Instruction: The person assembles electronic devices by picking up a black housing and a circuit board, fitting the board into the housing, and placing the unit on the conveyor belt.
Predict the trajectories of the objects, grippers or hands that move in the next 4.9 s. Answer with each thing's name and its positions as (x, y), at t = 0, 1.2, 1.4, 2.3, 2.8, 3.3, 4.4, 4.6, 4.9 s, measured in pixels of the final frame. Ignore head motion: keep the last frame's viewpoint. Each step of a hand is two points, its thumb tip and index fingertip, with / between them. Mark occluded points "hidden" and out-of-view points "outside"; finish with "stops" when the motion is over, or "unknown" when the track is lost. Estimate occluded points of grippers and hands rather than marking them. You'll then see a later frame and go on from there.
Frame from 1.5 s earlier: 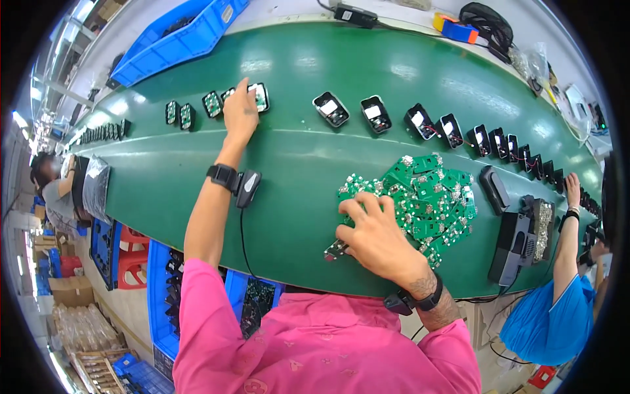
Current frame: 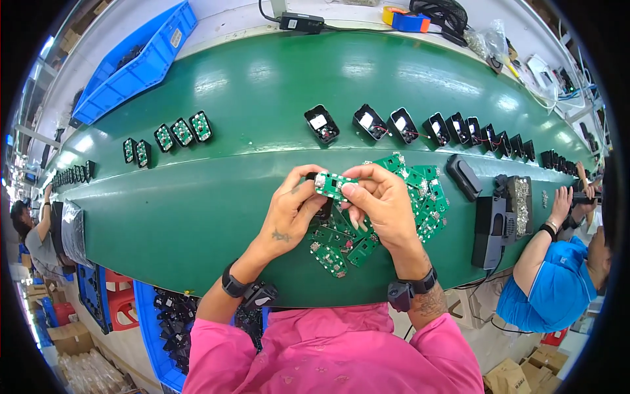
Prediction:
black plastic housing: (319, 193) (333, 177) (323, 172) (331, 177) (302, 176) (329, 193) (346, 203) (343, 205) (342, 207)
green circuit board: (336, 186) (332, 189) (326, 188) (333, 194) (325, 182) (345, 194) (348, 207) (345, 207) (342, 209)
left hand: (322, 198)/(328, 189) (329, 198)/(326, 163) (318, 197)/(311, 161) (323, 201)/(327, 169) (314, 193)/(299, 156) (330, 212)/(322, 172) (338, 210)/(340, 180) (337, 202)/(339, 182) (335, 201)/(336, 184)
right hand: (346, 187)/(344, 177) (345, 197)/(347, 193) (337, 199)/(340, 196) (343, 203)/(346, 201) (340, 188)/(348, 179) (349, 193)/(347, 200) (353, 203)/(365, 216) (350, 200)/(354, 189) (349, 202)/(347, 174)

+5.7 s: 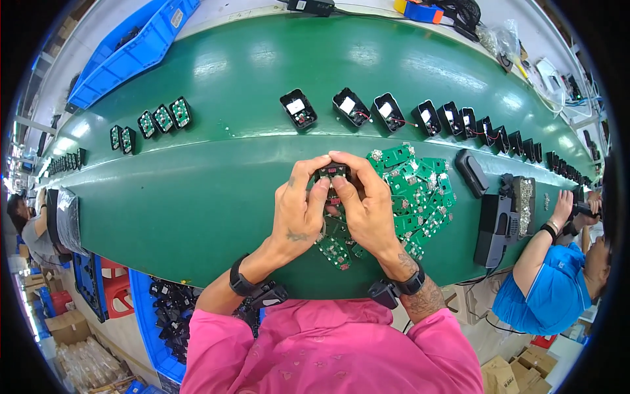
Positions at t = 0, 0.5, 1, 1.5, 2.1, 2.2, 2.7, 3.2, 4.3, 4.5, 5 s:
black plastic housing: (332, 184) (344, 196) (216, 104) (210, 112) stops
black plastic housing: (298, 109) (298, 109) (298, 109) (296, 108) (326, 155) (332, 158) (344, 166) (347, 171) (358, 169) (355, 171) (358, 165)
green circuit board: (332, 187) (260, 135) (216, 104) (210, 112) stops
green circuit board: hidden hidden hidden (346, 202) (342, 191) (344, 189) (342, 204) (350, 195) (351, 179) (351, 182) (352, 175)
left hand: (324, 181)/(327, 159) (336, 199)/(338, 189) (212, 97)/(214, 94) (311, 127)/(293, 84) (331, 184)/(351, 149) (331, 189)/(358, 154) (333, 202)/(368, 174) (339, 193)/(359, 176) (352, 192)/(354, 145) (350, 188)/(353, 148) (349, 184)/(349, 145)
right hand: (337, 179)/(334, 154) (342, 202)/(345, 172) (342, 226)/(350, 212) (348, 210)/(339, 182) (354, 193)/(352, 190) (353, 191)/(351, 184) (352, 202)/(345, 188) (363, 191)/(360, 179) (363, 183)/(367, 170) (362, 182)/(363, 168) (360, 187)/(364, 181)

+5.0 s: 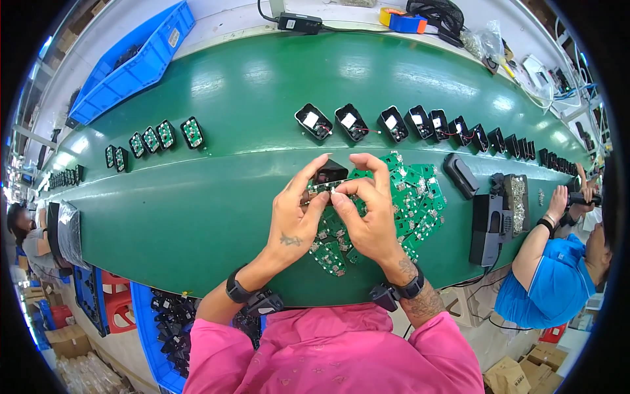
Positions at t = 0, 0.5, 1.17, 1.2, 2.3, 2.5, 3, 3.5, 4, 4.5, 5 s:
black plastic housing: (331, 176) (328, 173) (324, 178) (325, 178) (340, 176) (339, 175) (343, 185) (347, 189) (354, 185) (368, 182) (227, 120)
green circuit board: (328, 187) (329, 187) (330, 191) (330, 191) (338, 200) (340, 199) (345, 190) (348, 191) (356, 187) (278, 144) (228, 120)
left hand: (326, 196)/(324, 157) (316, 195)/(316, 153) (315, 201)/(330, 164) (316, 201)/(330, 165) (322, 200)/(334, 162) (321, 194)/(334, 160) (340, 188)/(335, 164) (339, 187)/(338, 172) (344, 190)/(344, 172) (353, 196)/(352, 178) (221, 117)/(217, 109)
right hand: (336, 198)/(340, 192) (335, 201)/(339, 199) (333, 204)/(337, 201) (333, 204)/(337, 201) (343, 199)/(351, 213) (344, 196)/(351, 211) (350, 189)/(354, 189) (350, 188)/(347, 165) (355, 188)/(354, 165) (360, 198)/(365, 171) (330, 232)/(327, 202)

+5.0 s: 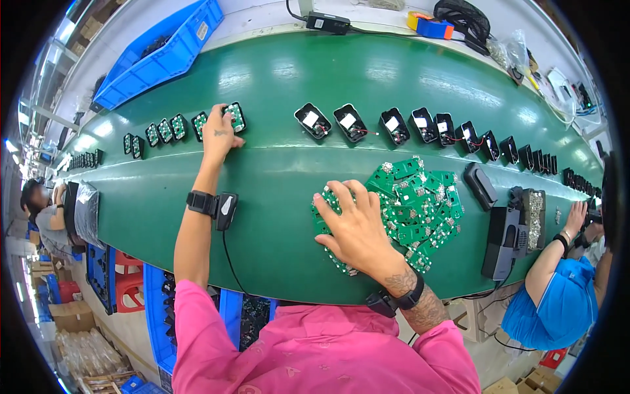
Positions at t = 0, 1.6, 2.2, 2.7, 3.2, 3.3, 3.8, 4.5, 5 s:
black plastic housing: (312, 121) (351, 186) (364, 188) (358, 174) (360, 172) (362, 173) (364, 175) (359, 175) (374, 180)
green circuit board: hidden (354, 193) (356, 192) (360, 184) (363, 189) (364, 191) (368, 191) (364, 186) (382, 196)
left hand: (231, 113)/(228, 105) (360, 208)/(361, 160) (362, 201)/(362, 168) (355, 194)/(357, 162) (349, 197)/(368, 169) (349, 197)/(371, 172) (354, 200)/(374, 174) (359, 196)/(361, 159) (368, 204)/(381, 172)
right hand: (326, 233)/(323, 203) (375, 182)/(377, 193) (366, 196)/(366, 183) (370, 197)/(371, 189) (368, 200)/(371, 199) (370, 202)/(371, 201) (370, 202)/(373, 202) (374, 192)/(381, 191) (389, 191)/(389, 193)

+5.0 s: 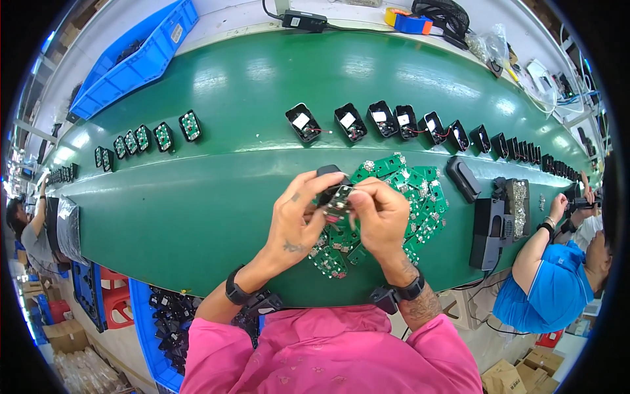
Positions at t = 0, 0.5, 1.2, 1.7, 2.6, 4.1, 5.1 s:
black plastic housing: (331, 183) (330, 180) (331, 187) (334, 186) (345, 177) (353, 183) (292, 133)
green circuit board: (340, 200) (331, 199) (333, 190) (334, 189) (349, 191) (353, 185) (293, 133)
left hand: (326, 208)/(337, 174) (311, 199)/(326, 161) (327, 187)/(329, 164) (329, 182)/(328, 165) (328, 192)/(335, 155) (344, 185)/(341, 167) (278, 133)/(278, 117)
right hand: (346, 195)/(347, 196) (333, 203)/(341, 210) (338, 192)/(342, 175) (340, 191)/(343, 164) (355, 186)/(358, 197) (354, 183)/(352, 156) (361, 199)/(365, 167)

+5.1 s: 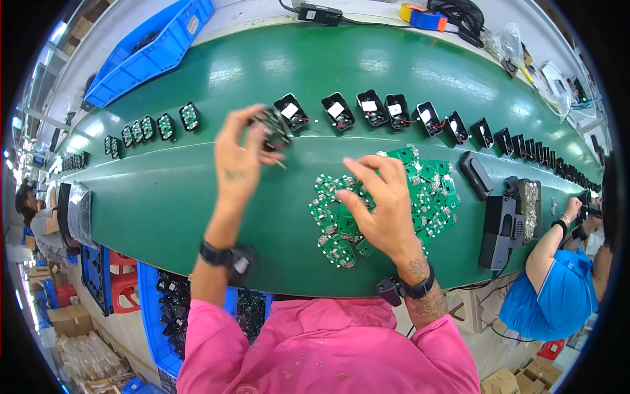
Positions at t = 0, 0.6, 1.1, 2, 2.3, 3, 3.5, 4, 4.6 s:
black plastic housing: (270, 129) (225, 113) stops
black plastic housing: (291, 112) (291, 112) (309, 150) (340, 166) (347, 170) (350, 160) (358, 164) (359, 167) (362, 162)
green circuit board: (271, 129) (225, 113) stops
green circuit board: hidden hidden (342, 194) (345, 180) (346, 176) (349, 174) (355, 180) (363, 179) (362, 179)
left hand: (262, 128)/(264, 113) (301, 132)/(282, 91) (326, 169)/(332, 160) (351, 193)/(339, 141) (345, 187)/(345, 148) (347, 182)/(346, 145) (346, 187)/(359, 152) (350, 187)/(363, 158) (356, 193)/(359, 145)
right hand: (343, 196)/(346, 163) (325, 228)/(321, 205) (352, 200)/(350, 181) (357, 179)/(364, 174) (360, 180)/(368, 165) (363, 186)/(364, 182) (363, 191)/(366, 192) (360, 190)/(364, 189) (368, 180)/(373, 181)

